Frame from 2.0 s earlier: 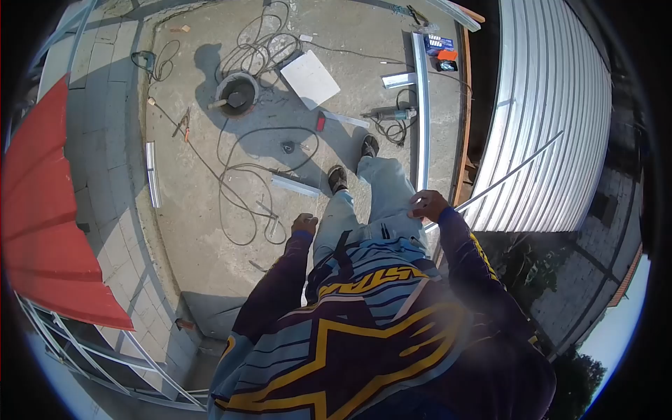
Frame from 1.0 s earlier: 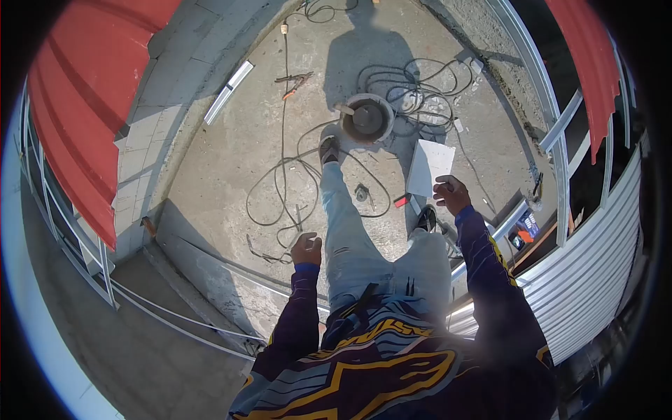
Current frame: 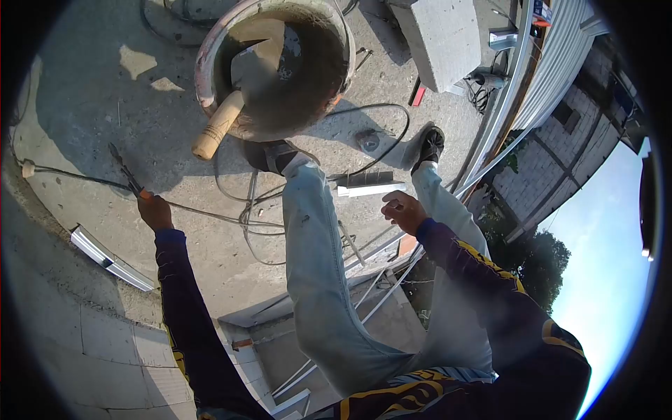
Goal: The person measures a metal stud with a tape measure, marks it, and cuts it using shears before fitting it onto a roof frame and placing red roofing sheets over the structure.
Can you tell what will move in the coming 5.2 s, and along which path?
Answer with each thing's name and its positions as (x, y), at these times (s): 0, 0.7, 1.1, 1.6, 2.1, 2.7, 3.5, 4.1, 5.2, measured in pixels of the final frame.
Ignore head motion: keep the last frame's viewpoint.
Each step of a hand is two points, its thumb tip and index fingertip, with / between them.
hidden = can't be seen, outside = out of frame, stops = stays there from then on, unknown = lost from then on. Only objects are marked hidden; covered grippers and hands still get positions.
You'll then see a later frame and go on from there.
orange-handled metal shears: (130, 176) (345, 318) (446, 364) (557, 351) (577, 346) (606, 292) (489, 291) (458, 184) (443, 191)
tape measure with yellow blade: (395, 208) (431, 179) (567, 252) (536, 316) (541, 335) (454, 320) (444, 319) (396, 229) (380, 243)
long narrow metal stud: (446, 202) (446, 202) (446, 202) (446, 202) (446, 202) (446, 202) (446, 202) (367, 186) (439, 177)
left hand: (151, 192)/(147, 195) (355, 311)/(356, 314) (443, 352)/(435, 350) (548, 341)/(535, 338) (550, 349)/(541, 353) (599, 298)/(599, 285) (489, 287)/(491, 286) (454, 180)/(458, 171) (453, 195)/(452, 190)
right hand: (382, 211)/(384, 200) (424, 196)/(420, 167) (574, 253)/(570, 247) (527, 333)/(547, 303) (530, 358)/(556, 307) (457, 320)/(452, 317) (447, 315)/(446, 312) (398, 229)/(395, 227) (380, 242)/(380, 242)

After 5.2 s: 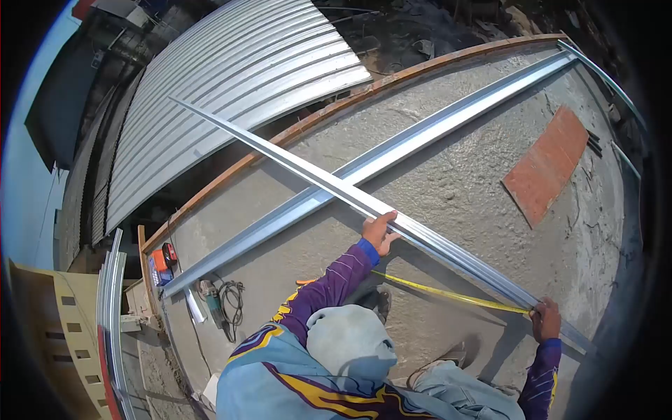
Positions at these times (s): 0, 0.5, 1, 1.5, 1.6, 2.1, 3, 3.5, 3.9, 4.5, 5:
tape measure with yellow blade: (536, 313) (559, 329) (564, 340) (531, 367) (520, 372) (496, 328) (444, 289) (428, 294) (460, 294) (488, 302) (489, 302)
long narrow metal stud: (394, 222) (411, 257) (441, 282) (518, 323) (518, 323) (517, 321) (512, 328) (529, 327) (536, 329) stops
left hand: (392, 211)/(389, 210) (434, 274)/(439, 274) (422, 290)/(424, 295) (383, 338)/(389, 329) (387, 330)/(387, 324) (522, 326)/(558, 294) (422, 274)/(424, 272) (394, 262)/(397, 256) (430, 278)/(436, 269) (458, 294)/(464, 286) (463, 297)/(468, 288)
right hand: (533, 315)/(537, 309) (553, 331)/(556, 329) (560, 343)/(560, 344) (524, 373)/(528, 371) (511, 377)/(514, 376) (516, 310)/(498, 307) (566, 336)/(560, 328) (587, 357)/(586, 350) (584, 352)/(583, 347) (601, 355)/(600, 353) (599, 352)/(599, 352)

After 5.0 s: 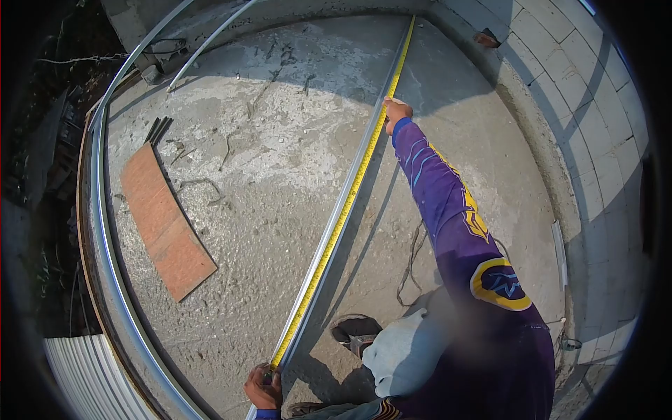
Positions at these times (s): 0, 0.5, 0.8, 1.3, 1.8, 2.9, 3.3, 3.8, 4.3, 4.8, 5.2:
tape measure with yellow blade: (269, 375) (267, 380) (269, 379) (267, 386) outside (255, 404) (271, 371) (311, 346) (314, 340) (333, 319) (303, 344)
long narrow metal stud: (319, 262) (309, 282) (298, 308) (292, 315) (283, 334) (271, 349) (281, 327) (308, 261) (310, 248) (285, 250) (253, 368)
left hand: (278, 373)/(268, 370) (279, 381)/(269, 376) (280, 382)/(273, 376) (278, 385)/(272, 380) (261, 418)/(252, 415) (266, 401)/(251, 386) (285, 367)/(268, 346) (311, 242)/(305, 249) (308, 239)/(306, 249) (281, 252)/(281, 267) (272, 326)/(266, 319)
right hand: (385, 97)/(385, 98) (375, 114)/(375, 115) (360, 156)/(367, 152) (352, 168)/(354, 166) (325, 225)/(327, 222) (281, 310)/(291, 301) (281, 310)/(290, 305) (284, 310)/(295, 306) (295, 309)/(301, 311) (360, 255)/(362, 263) (324, 347)/(310, 339)

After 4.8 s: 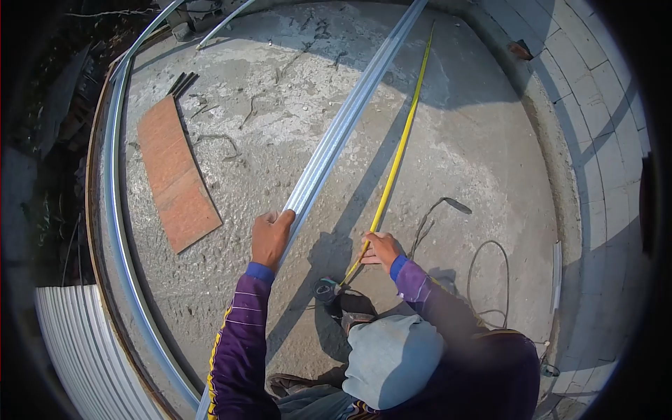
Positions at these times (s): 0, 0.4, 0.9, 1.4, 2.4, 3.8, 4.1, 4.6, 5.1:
orange-handled metal shears: (272, 405) (272, 405) (272, 405) (241, 372) (358, 253) (322, 287) (321, 285) (320, 286) (313, 280)
tape measure with yellow blade: (330, 291) (292, 313) stops
long narrow metal stud: (294, 213) (235, 340) (226, 342) (222, 346) (258, 268) (259, 278) (260, 275) (261, 271) (256, 274)
left hand: (290, 214)/(287, 230) (270, 286)/(264, 279) (256, 306)/(252, 297) (253, 304)/(248, 293) (258, 272)/(257, 280) (256, 270)/(260, 278) (258, 271)/(262, 278) (261, 288)/(250, 273) (256, 290)/(246, 276)
right hand: (366, 232)/(366, 242) (316, 318)/(304, 308) (276, 415)/(266, 419) (250, 386)/(233, 384) (342, 266)/(372, 242) (330, 314)/(326, 288) (331, 310)/(327, 288) (330, 310)/(328, 289) (321, 308)/(318, 287)

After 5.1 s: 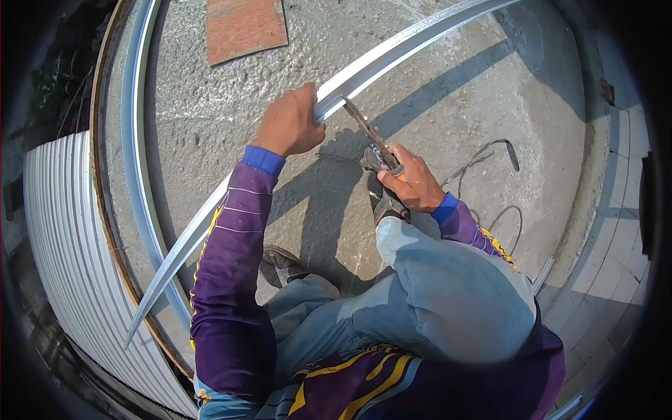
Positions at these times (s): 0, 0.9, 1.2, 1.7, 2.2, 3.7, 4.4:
orange-handled metal shears: (376, 141) (376, 135) (377, 133) (380, 135) (386, 142) (411, 157) (428, 175)
long narrow metal stud: (323, 101) (325, 105) (329, 103) (318, 119) (326, 120) (346, 144) (335, 119)
left hand: (314, 121)/(308, 100) (315, 125)/(310, 111) (316, 124)/(310, 108) (335, 87)/(333, 97) (350, 102)/(336, 101) (357, 169)/(362, 133) (340, 140)/(319, 99)
right hand: (384, 173)/(385, 149) (378, 170)/(381, 147) (381, 168)/(383, 149) (380, 168)/(381, 149) (384, 174)/(387, 158) (410, 173)/(412, 148) (432, 215)/(431, 187)

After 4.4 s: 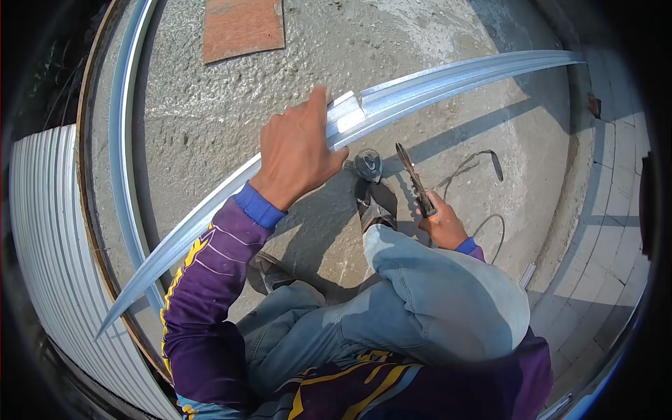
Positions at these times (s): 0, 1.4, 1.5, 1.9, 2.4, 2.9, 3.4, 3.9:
orange-handled metal shears: (417, 184) (376, 173) (375, 176) (374, 173) (376, 172) (378, 169) (378, 167) (382, 177)
long narrow metal stud: (334, 126) (333, 121) (334, 118) (333, 118) (335, 123) (336, 128) (335, 126) (304, 154)
left hand: (337, 147)/(319, 105) (347, 144)/(328, 125) (346, 142)/(327, 124) (345, 142)/(328, 123) (347, 146)/(330, 130) (349, 149)/(334, 131) (351, 149)/(335, 129) (354, 149)/(337, 132)
right hand: (421, 222)/(419, 195) (383, 215)/(382, 177) (384, 214)/(383, 177) (378, 216)/(376, 196) (380, 206)/(381, 182) (381, 200)/(375, 180) (376, 186)/(374, 178) (385, 205)/(376, 190)

